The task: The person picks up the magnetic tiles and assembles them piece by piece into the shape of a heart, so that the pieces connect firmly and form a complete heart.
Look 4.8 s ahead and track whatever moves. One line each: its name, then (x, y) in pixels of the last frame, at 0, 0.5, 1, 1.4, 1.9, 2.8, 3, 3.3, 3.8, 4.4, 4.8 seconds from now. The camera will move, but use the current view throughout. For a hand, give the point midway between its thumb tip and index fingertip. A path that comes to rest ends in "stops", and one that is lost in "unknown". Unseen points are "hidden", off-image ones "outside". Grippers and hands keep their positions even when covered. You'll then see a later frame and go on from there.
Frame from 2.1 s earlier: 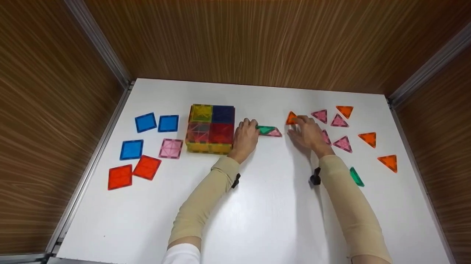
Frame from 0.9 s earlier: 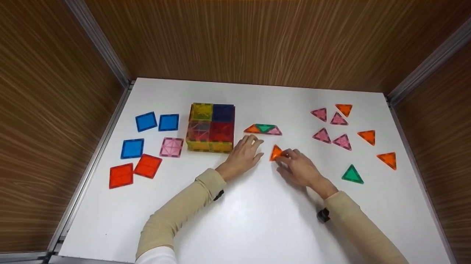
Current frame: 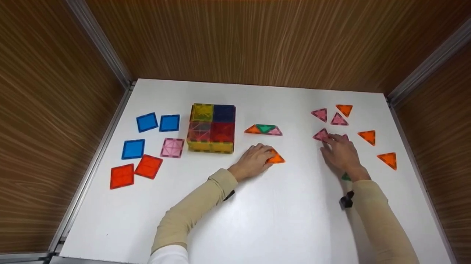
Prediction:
orange triangle tile: (275, 157) (265, 162) (262, 162) stops
pink triangle tile: (322, 136) (302, 148) (277, 158) (272, 161) (273, 161) (273, 161) (273, 161) (273, 161) (273, 161) (271, 164) (270, 165)
green triangle tile: (347, 177) (347, 177) (347, 177) (347, 177) (347, 177) (336, 170) (322, 165) (304, 159) (289, 153) (284, 160) (280, 162)
left hand: (278, 158) (268, 163) stops
right hand: (326, 142) (310, 150) (286, 161) (278, 163) (319, 164) (336, 170) (323, 166) (306, 159) (291, 155) (286, 163) (281, 166)

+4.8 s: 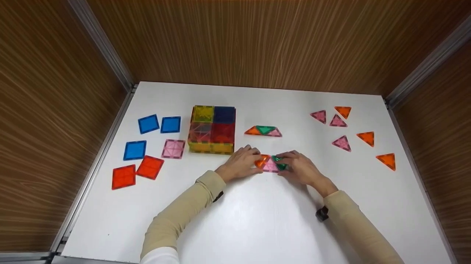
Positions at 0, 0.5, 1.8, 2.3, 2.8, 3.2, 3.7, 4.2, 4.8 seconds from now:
orange triangle tile: (262, 161) (262, 160) (259, 144) stops
pink triangle tile: (270, 166) (271, 164) (268, 143) stops
green triangle tile: (280, 162) (280, 161) (278, 145) stops
pink triangle tile: (342, 143) (342, 143) (342, 143) (342, 143) (341, 140) (332, 149) (291, 163) (263, 170) (264, 171)
left hand: (267, 164) (265, 163) (261, 138) (260, 136) (260, 135) (260, 136) (260, 136) (259, 136) (263, 142)
right hand: (281, 167) (282, 164) (287, 144) (288, 142) (329, 141) (332, 152) (296, 166) (267, 173) (284, 167)

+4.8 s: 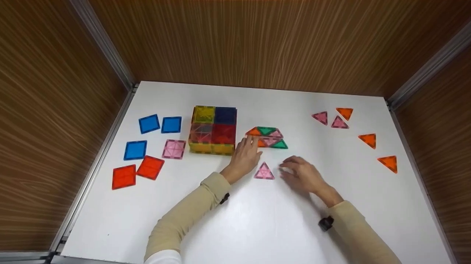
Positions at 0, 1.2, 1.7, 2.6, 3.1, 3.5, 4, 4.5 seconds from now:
pink triangle tile: (322, 117) (322, 117) (320, 124) (313, 152) (294, 163) (280, 168) (271, 170) (274, 170)
left hand: (264, 143) (270, 170) (269, 170) (270, 170) (268, 170) (267, 169) (269, 169) (273, 169)
right hand: (285, 169) (320, 127) (323, 132) (320, 157) (302, 168) (290, 173) (279, 174) (286, 168)

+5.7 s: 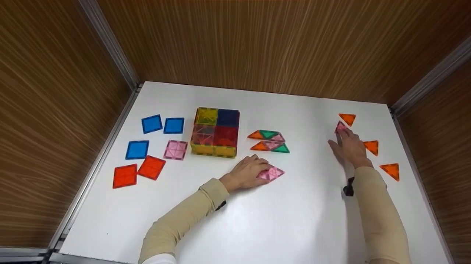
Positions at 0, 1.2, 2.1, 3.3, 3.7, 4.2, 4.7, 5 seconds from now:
pink triangle tile: (266, 175) (266, 174) (263, 173) (264, 173) (263, 174) (263, 174) (262, 168) (261, 164)
pink triangle tile: (276, 172) (276, 172) (272, 171) (272, 171) (272, 172) (272, 171) (271, 165) (271, 163)
pink triangle tile: (341, 128) (321, 155) (296, 176) (280, 178) (281, 176) (281, 175) (280, 171) (281, 168)
left hand: (274, 173) (274, 173) (271, 171) (272, 171) (269, 173) (270, 172) (268, 162) (265, 158)
right hand: (337, 134) (321, 161) (299, 178) (283, 176) (284, 173) (283, 172) (284, 167) (284, 165)

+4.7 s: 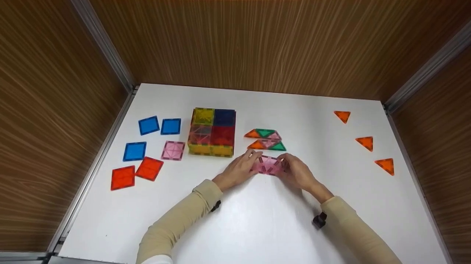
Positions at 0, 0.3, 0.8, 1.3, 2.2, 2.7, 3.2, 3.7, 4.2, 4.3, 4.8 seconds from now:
pink triangle tile: (259, 166) (258, 162) (257, 158) stops
pink triangle tile: (277, 169) (278, 166) (276, 159) stops
orange triangle tile: (386, 166) (386, 166) (386, 166) (386, 166) (382, 165) (351, 168) (310, 170) (276, 177) (265, 178) stops
right hand: (281, 165) (281, 163) (280, 158) (301, 156) (378, 165) (352, 169) (313, 173) (279, 181) (269, 183) (272, 181) (320, 159)

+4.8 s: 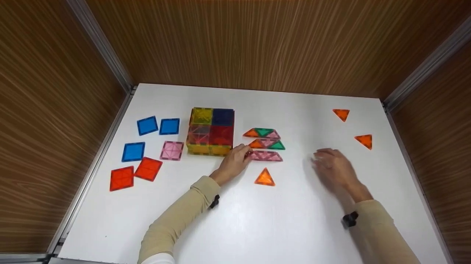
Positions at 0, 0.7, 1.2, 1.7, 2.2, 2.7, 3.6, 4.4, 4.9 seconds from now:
orange triangle tile: (365, 141) (365, 141) (364, 139) (350, 152) (325, 163) (301, 170) (280, 176) stops
left hand: (257, 153) (258, 153) (257, 153) (257, 153) (256, 154) (253, 162) (269, 179) stops
right hand: (319, 158) (358, 143) (360, 144) (353, 156) (329, 167) (306, 174) (286, 181) (293, 169) (326, 140)

